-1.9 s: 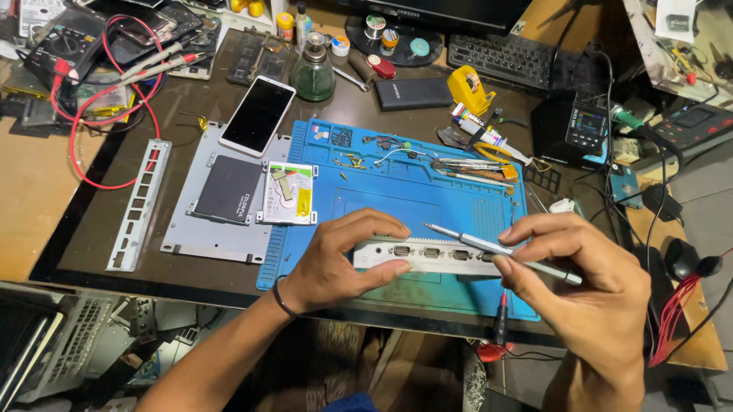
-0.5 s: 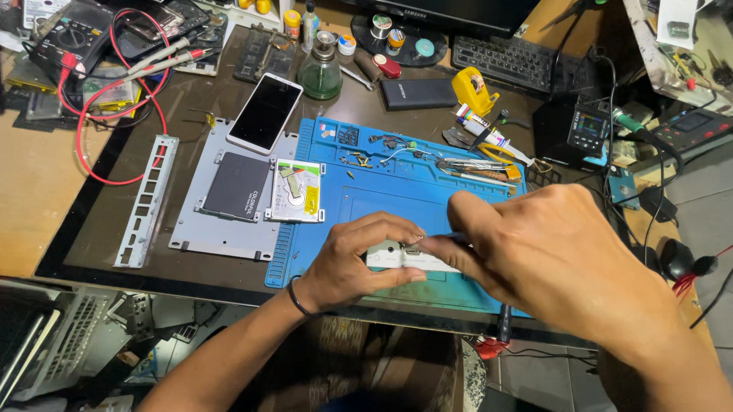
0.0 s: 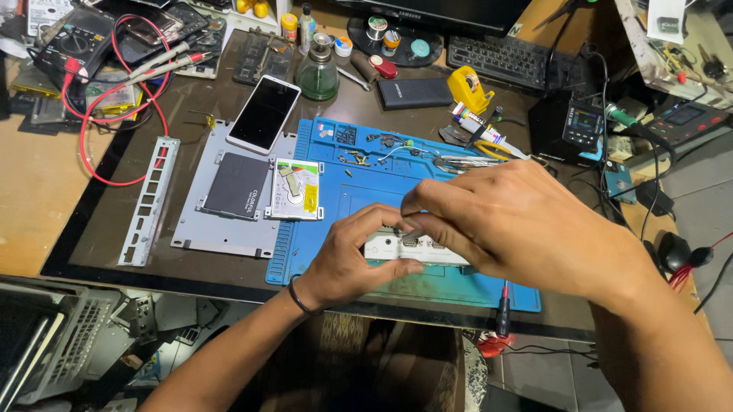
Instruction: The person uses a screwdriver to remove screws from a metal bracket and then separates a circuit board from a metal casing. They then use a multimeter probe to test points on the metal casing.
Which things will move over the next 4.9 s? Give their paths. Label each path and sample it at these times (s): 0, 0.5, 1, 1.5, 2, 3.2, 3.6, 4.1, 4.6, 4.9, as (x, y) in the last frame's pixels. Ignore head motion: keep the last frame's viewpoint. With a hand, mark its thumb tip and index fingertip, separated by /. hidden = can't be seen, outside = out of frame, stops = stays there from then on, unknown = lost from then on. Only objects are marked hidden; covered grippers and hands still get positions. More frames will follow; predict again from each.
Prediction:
silver precision screwdriver: (442, 223) (433, 216) (449, 211) (535, 203) (568, 226) (542, 230) (552, 233) (562, 214) (564, 223) (576, 218)
metal casing with serial ports: (431, 248) (429, 245) (430, 246) (444, 245) stops
left hand: (421, 267)/(409, 232) (405, 254)/(403, 231) (397, 241)/(403, 233) (405, 234)/(398, 228) (402, 227)/(395, 221) (398, 229)/(392, 222) (399, 225)/(394, 219) (406, 225)/(401, 219) stops
right hand: (413, 230)/(422, 213) (434, 233)/(425, 200) (435, 219)/(422, 191) (522, 194)/(514, 179) (574, 207)/(568, 195) (540, 222)/(530, 206) (553, 230)/(543, 211) (554, 231)/(549, 215) (567, 221)/(559, 204) (566, 226)/(561, 204)

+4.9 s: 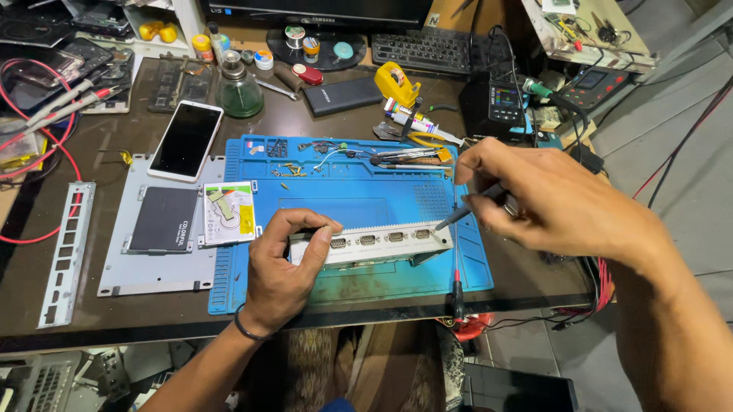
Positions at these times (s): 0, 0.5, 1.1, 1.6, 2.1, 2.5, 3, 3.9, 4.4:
silver precision screwdriver: (483, 196) (483, 191) (475, 197) (465, 202) (452, 214) (452, 209) (443, 211) (444, 216) (458, 200)
right hand: (476, 205)/(468, 184) (462, 197)/(458, 189) (466, 195)/(462, 187) (453, 192)/(448, 189) (446, 226)/(479, 215) (443, 217)/(439, 201) (431, 208)/(427, 190) (441, 207)/(427, 193) (455, 203)/(435, 179)

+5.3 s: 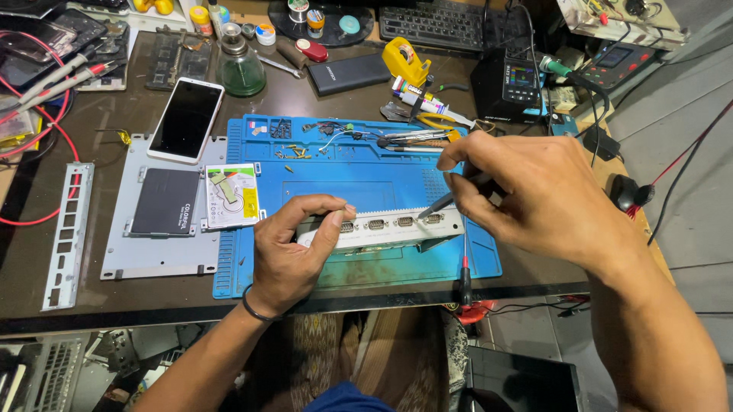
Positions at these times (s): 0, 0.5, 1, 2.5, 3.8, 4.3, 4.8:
silver precision screwdriver: (460, 192) (435, 211) (436, 209) (475, 186) (421, 209) (440, 198) (441, 187)
right hand: (463, 179)/(451, 171) (441, 203)/(503, 195) (429, 194)/(432, 179) (452, 190)/(453, 171) (416, 202)/(478, 192) (408, 217)/(428, 183) (446, 209)/(413, 177)

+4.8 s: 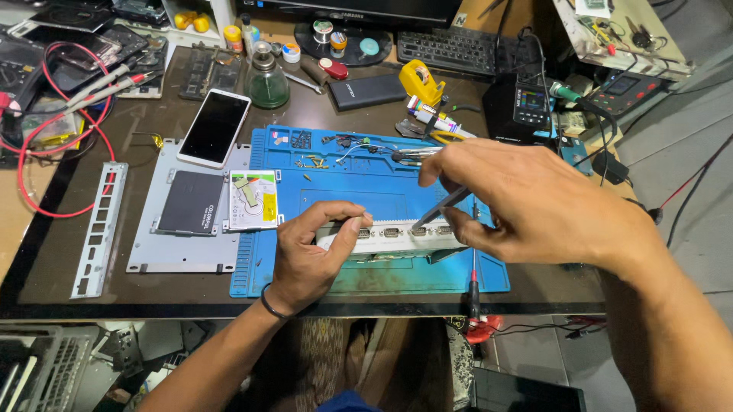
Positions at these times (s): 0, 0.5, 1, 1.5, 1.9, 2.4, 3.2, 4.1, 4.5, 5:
silver precision screwdriver: (456, 197) (458, 200) (461, 192) (451, 194) (449, 203) (433, 215) (417, 219) (447, 202) (436, 201) (422, 210)
right hand: (460, 218)/(430, 187) (470, 219)/(437, 189) (448, 195)/(443, 177) (437, 191)/(438, 174) (432, 221)/(449, 187) (439, 222)/(458, 219) (416, 209)/(434, 200) (444, 201)/(430, 191) (427, 194)/(419, 187) (404, 215)/(425, 204)

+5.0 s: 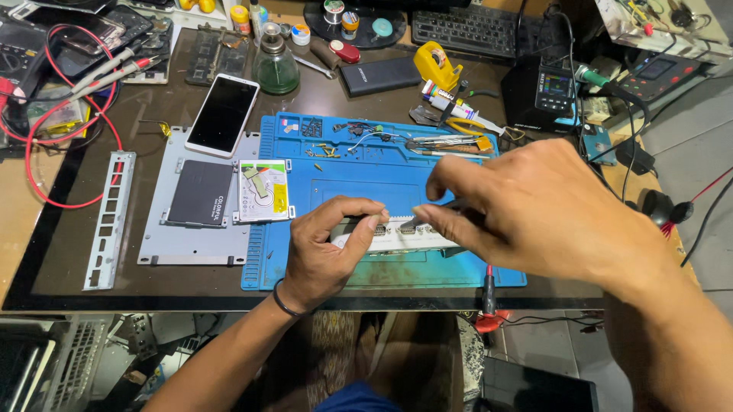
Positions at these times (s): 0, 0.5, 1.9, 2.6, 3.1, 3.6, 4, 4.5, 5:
silver precision screwdriver: (444, 207) (418, 219) (425, 214) (444, 200) (445, 200) (447, 194) (436, 191) (444, 196) (441, 202)
left hand: (375, 217)/(382, 212) (374, 217)/(380, 213) (374, 219)/(382, 214) (373, 218)/(381, 213) (375, 218)/(381, 212) (378, 218)/(382, 210) (385, 228)/(383, 220) stops
right hand: (425, 212)/(447, 200) (445, 222)/(457, 220) (419, 198)/(418, 192) (428, 187)/(417, 172) (442, 208)/(431, 187) (445, 194)/(433, 177) (435, 184)/(427, 173) (434, 177)/(431, 172) (419, 207)/(429, 189)

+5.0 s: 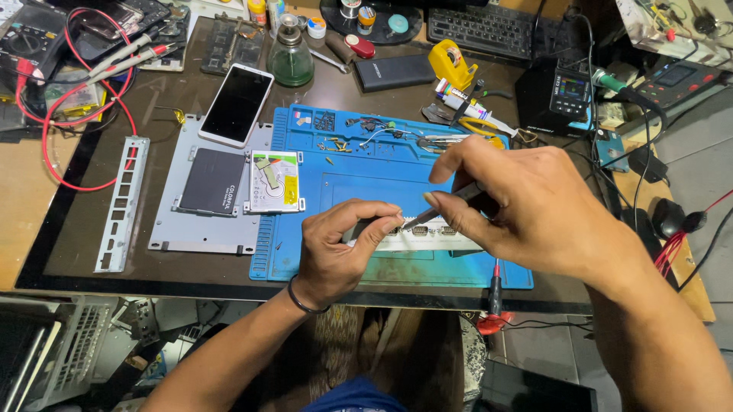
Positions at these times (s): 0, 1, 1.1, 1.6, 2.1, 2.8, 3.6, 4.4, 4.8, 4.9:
silver precision screwdriver: (456, 198) (435, 204) (436, 204) (443, 206) (447, 201) (484, 174) (413, 219) (408, 214) (420, 203) (424, 203)
metal casing with serial ports: (423, 237) (425, 239) (425, 237) (422, 239) (423, 238) (426, 233) (411, 232) (407, 235) (411, 234) (414, 233)
left hand: (394, 220)/(396, 215) (392, 218)/(396, 212) (391, 217)/(395, 210) (394, 221)/(399, 213) (402, 227)/(403, 218) (406, 233)/(403, 210) (387, 223)/(393, 210) (380, 207)/(380, 196) (381, 209)/(385, 202) (380, 209)/(386, 202)
right hand: (434, 202)/(445, 184) (415, 239)/(439, 196) (414, 221)/(446, 203) (414, 228)/(417, 183) (441, 209)/(419, 185) (458, 173)/(475, 151) (413, 227)/(417, 217) (398, 209)/(395, 209) (400, 207)/(396, 205) (409, 202)/(401, 202)

